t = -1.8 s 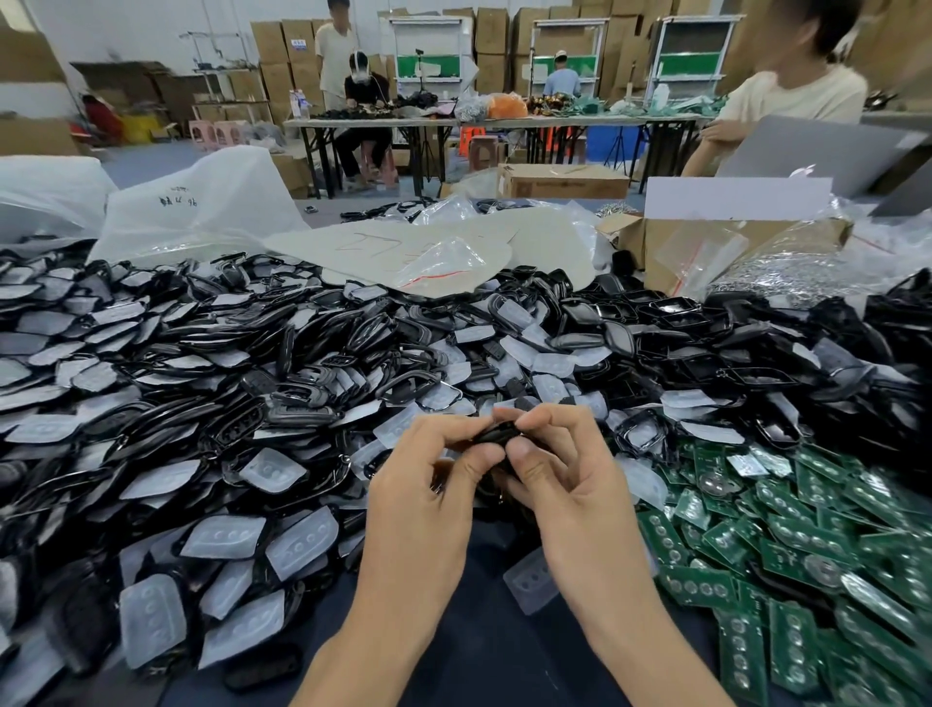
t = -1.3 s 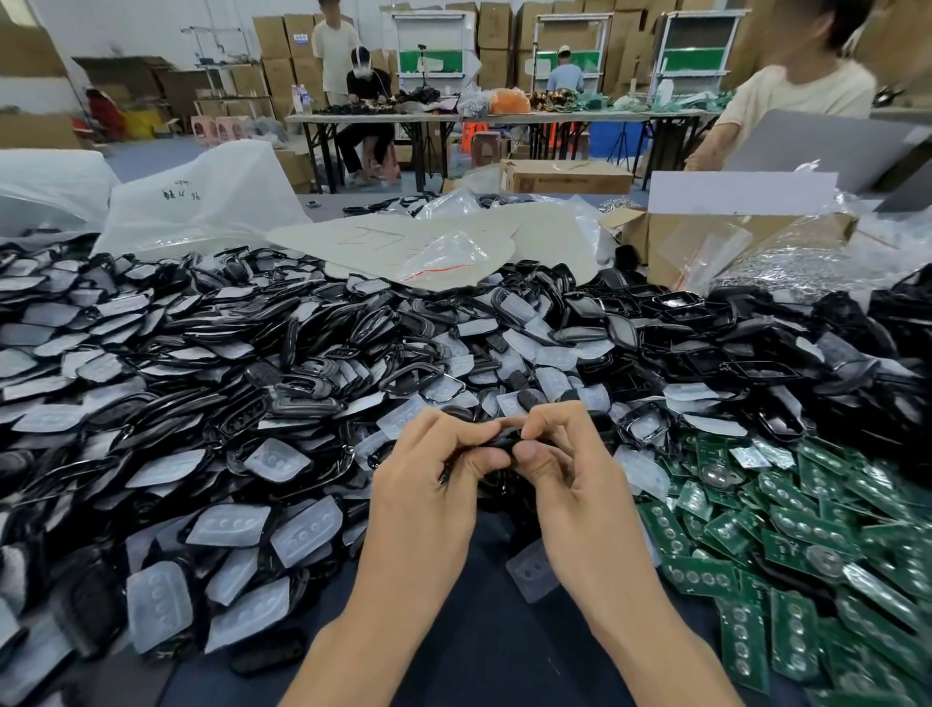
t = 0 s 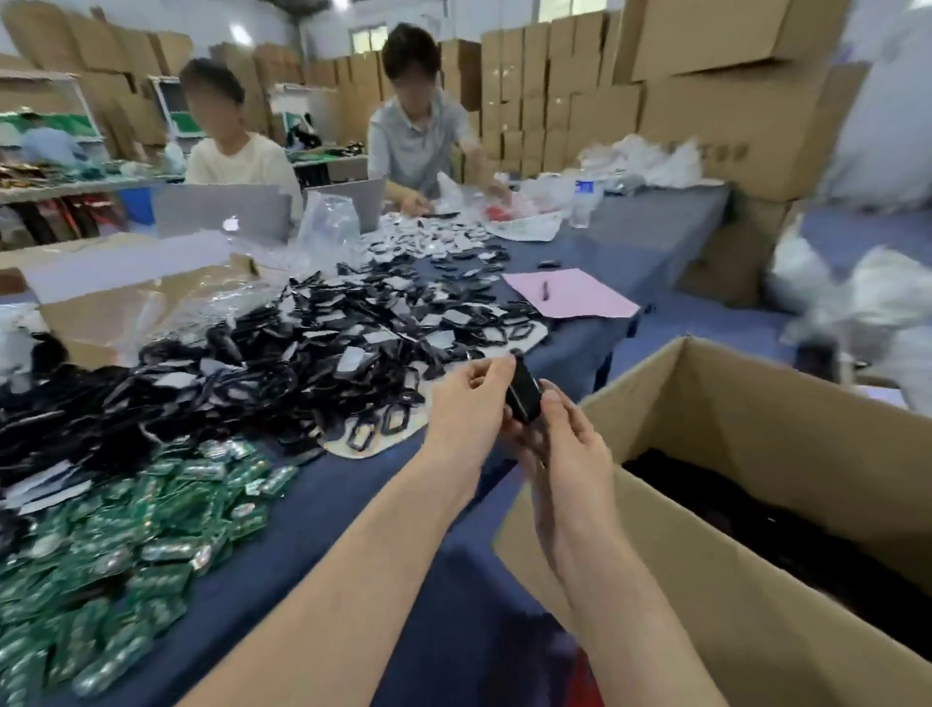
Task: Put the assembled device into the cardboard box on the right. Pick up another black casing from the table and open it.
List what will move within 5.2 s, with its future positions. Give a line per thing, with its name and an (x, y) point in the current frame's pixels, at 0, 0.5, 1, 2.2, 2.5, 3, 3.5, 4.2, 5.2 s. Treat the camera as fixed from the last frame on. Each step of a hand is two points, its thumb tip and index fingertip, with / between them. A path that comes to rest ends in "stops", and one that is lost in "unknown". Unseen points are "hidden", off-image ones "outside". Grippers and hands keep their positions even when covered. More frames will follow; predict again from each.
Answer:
left hand: (506, 358)/(518, 375) (431, 372)/(444, 361) outside outside outside outside outside outside/(6, 588) outside
right hand: (542, 397)/(526, 384) (455, 401)/(428, 393) outside outside outside outside (1, 442)/outside (10, 440)/outside outside

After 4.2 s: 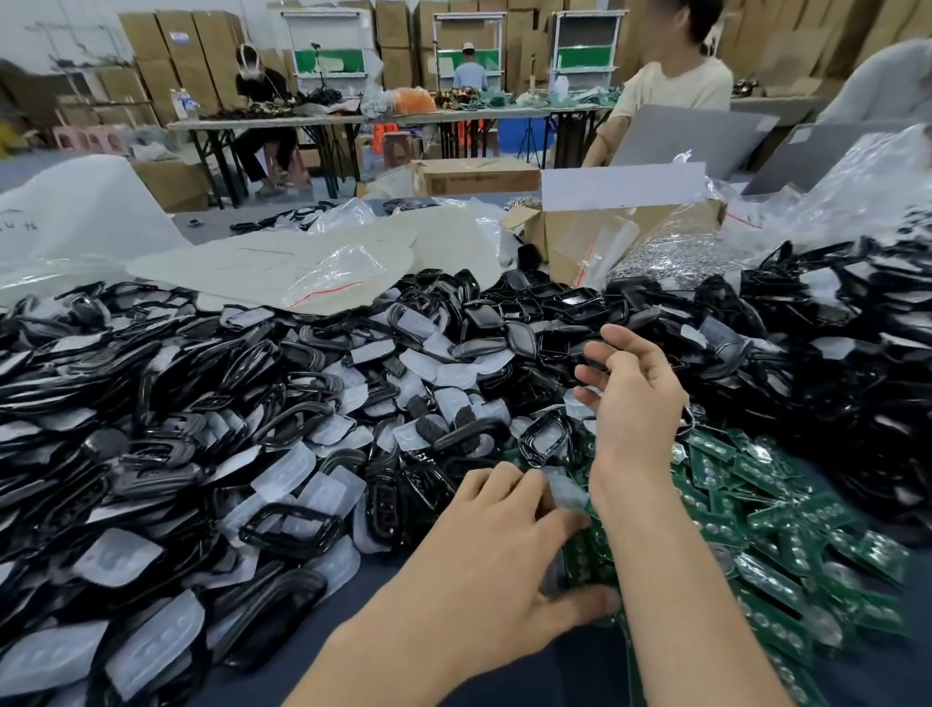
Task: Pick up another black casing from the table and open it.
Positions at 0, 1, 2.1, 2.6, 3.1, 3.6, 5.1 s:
green circuit board: hidden (426, 412) (417, 394) stops
black casing half: hidden hidden (446, 374) (418, 387) stops
left hand: (623, 592)/(585, 510) (431, 398)/(433, 407) (406, 389)/(417, 369) (392, 380)/(384, 377) (391, 382)/(385, 378) (389, 385)/(384, 381) (398, 381)/(408, 398)
right hand: (613, 359)/(604, 330) (573, 326)/(571, 312) (457, 378)/(453, 342) (438, 396)/(437, 377) stops

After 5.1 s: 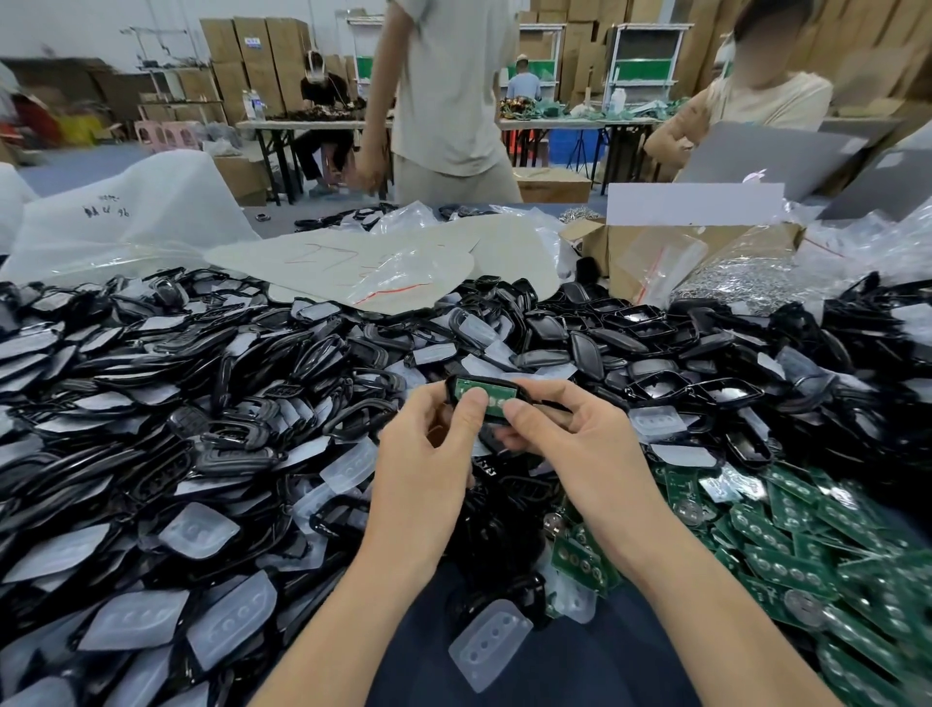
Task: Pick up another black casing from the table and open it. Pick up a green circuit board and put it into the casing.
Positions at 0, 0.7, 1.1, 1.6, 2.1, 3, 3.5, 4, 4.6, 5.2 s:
green circuit board: (486, 398) (492, 400) (488, 396) (482, 445) (479, 703) hidden hidden hidden hidden (469, 700)
black casing half: (488, 396) (493, 400) (490, 396) (484, 443) (483, 705) hidden hidden hidden hidden (473, 701)
black cover with translucent pad: hidden hidden hidden hidden hidden hidden hidden hidden (131, 378) (487, 428)
left hand: (474, 387)/(480, 404) (482, 388)/(480, 424) (480, 384)/(481, 411) (464, 432)/(466, 439) (478, 668)/(458, 662) (17, 400)/(27, 406) (64, 388)/(81, 392) (58, 399)/(59, 396) (107, 355)/(126, 365) (467, 412)/(486, 411)
right hand: (509, 405)/(509, 386) (512, 401)/(513, 383) (516, 399)/(510, 380) (489, 441)/(489, 427) (348, 464)/(340, 446) (147, 377)/(134, 363) (138, 403)/(134, 401) (120, 405)/(124, 394) (149, 388)/(170, 390) (493, 411)/(464, 405)

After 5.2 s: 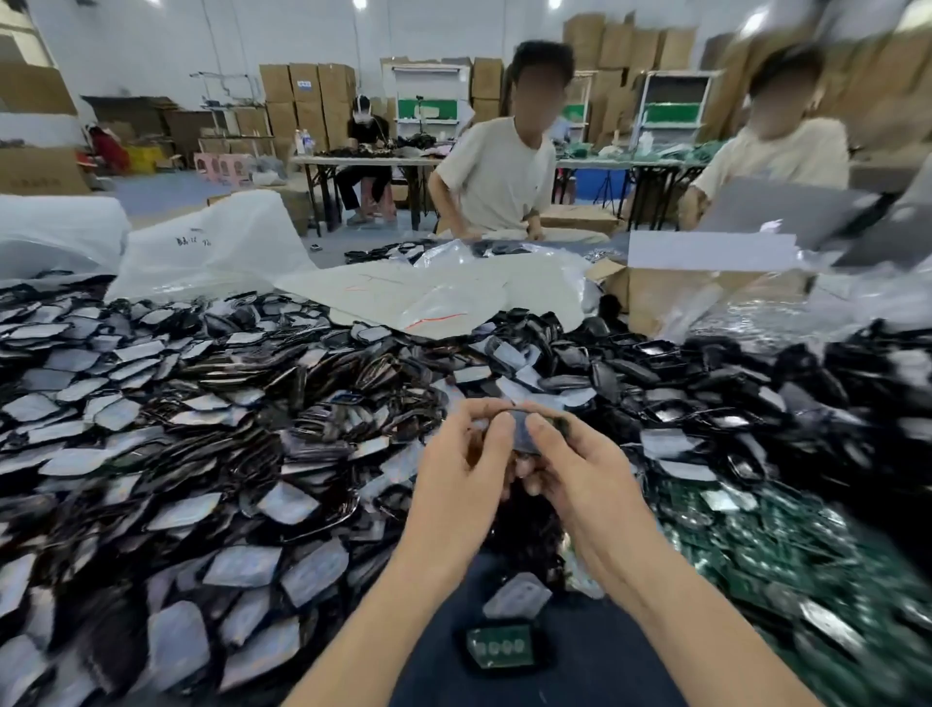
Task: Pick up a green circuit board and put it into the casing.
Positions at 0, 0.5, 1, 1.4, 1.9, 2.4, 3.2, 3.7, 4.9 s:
black cover with translucent pad: (521, 431) (544, 442) (538, 446) (533, 448) (549, 438) (548, 438) (539, 443) (539, 446) (541, 453)
left hand: (506, 418)/(521, 417) (526, 423)/(560, 416) (528, 429)/(561, 428) (515, 431)/(544, 420) (518, 455)/(533, 438) (553, 487)/(585, 460) (526, 437)/(550, 419) (533, 433)/(550, 416) (523, 429)/(555, 427)
right hand: (526, 419)/(504, 412) (551, 433)/(525, 423) (540, 436)/(520, 424) (541, 439)/(527, 426) (555, 433)/(546, 426) (559, 436)/(552, 428) (540, 442)/(525, 424) stops

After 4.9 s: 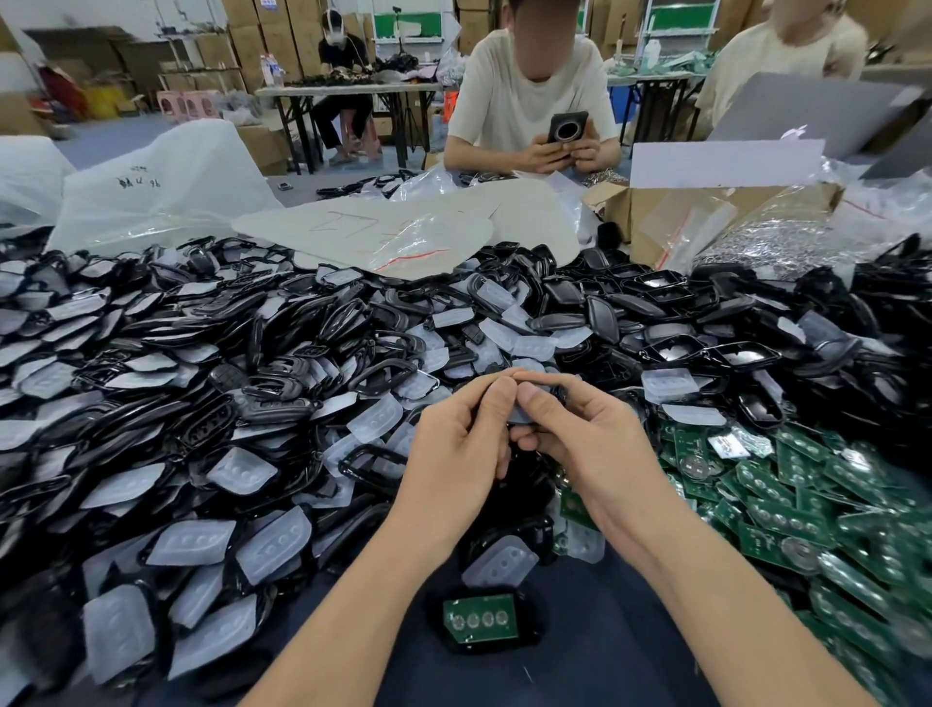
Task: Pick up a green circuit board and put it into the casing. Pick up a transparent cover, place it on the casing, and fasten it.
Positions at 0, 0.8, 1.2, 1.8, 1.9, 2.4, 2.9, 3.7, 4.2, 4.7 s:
green circuit board: (481, 618) (481, 618) (481, 618) (481, 618) (481, 618) (489, 582) (537, 363) (544, 368) (545, 383) (523, 398)
black casing half: (485, 621) (485, 621) (485, 621) (485, 621) (485, 621) (495, 583) (541, 363) (545, 368) (548, 382) (526, 396)
black cover with translucent pad: (526, 404) (526, 400) (483, 388) (346, 438) (353, 450) (393, 441) (434, 359) (492, 402) (487, 388) (456, 385)
left hand: (504, 377)/(542, 374) (504, 383)/(546, 376) (465, 377)/(455, 378) (311, 419)/(319, 429) (319, 432)/(326, 438) (394, 446)/(385, 425) (431, 364)/(422, 331) (475, 404)/(494, 371) (469, 389)/(469, 367) (451, 381)/(461, 407)
right hand: (524, 393)/(506, 378) (541, 386)/(517, 380) (503, 376)/(481, 366) (505, 538)/(530, 561) (478, 583)/(530, 577) (479, 580)/(500, 577) (523, 348)/(512, 352) (523, 369)/(505, 359) (515, 375)/(500, 378) (481, 401)/(474, 397)

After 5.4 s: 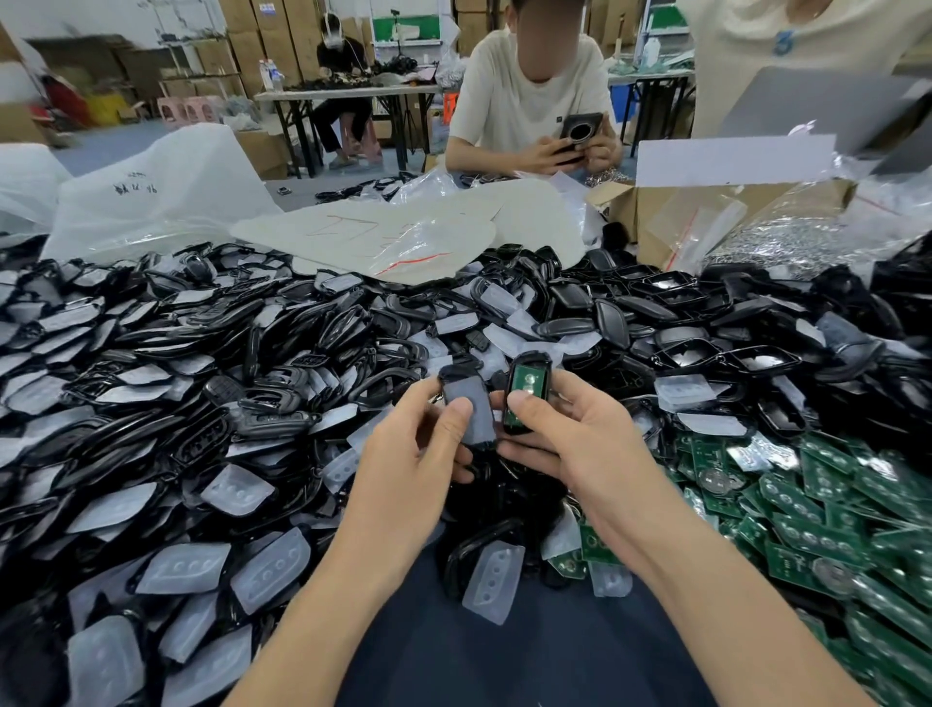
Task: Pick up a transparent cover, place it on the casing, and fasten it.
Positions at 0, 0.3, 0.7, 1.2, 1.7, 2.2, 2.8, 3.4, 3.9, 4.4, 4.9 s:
green circuit board: (526, 392) (512, 409) (505, 412) (499, 413) (488, 416) hidden hidden hidden hidden hidden hidden
black casing half: (527, 392) (514, 408) (506, 409) (500, 410) (490, 413) (485, 411) (517, 372) (509, 378) (511, 388) (506, 387) (499, 384)
black cover with translucent pad: (467, 405) (469, 416) (465, 412) (460, 413) (456, 413) (476, 410) (510, 369) (505, 373) (509, 382) (505, 381) (497, 379)
left hand: (465, 399)/(478, 392) (467, 407)/(472, 401) (465, 403)/(463, 393) (463, 409)/(454, 383) (464, 412)/(450, 365) (464, 407)/(478, 367) (487, 400)/(526, 435) (478, 397)/(509, 411) (473, 404)/(496, 381) (481, 399)/(492, 361) (467, 392)/(489, 418)
right hand: (512, 396)/(502, 379) (505, 410)/(489, 393) (499, 410)/(489, 393) (495, 413)/(471, 401) (489, 408)/(453, 413) (476, 414)/(466, 388) (512, 382)/(487, 374) (500, 393)/(481, 360) (532, 372)/(521, 353) (532, 379)/(519, 360) (522, 376)/(506, 332)

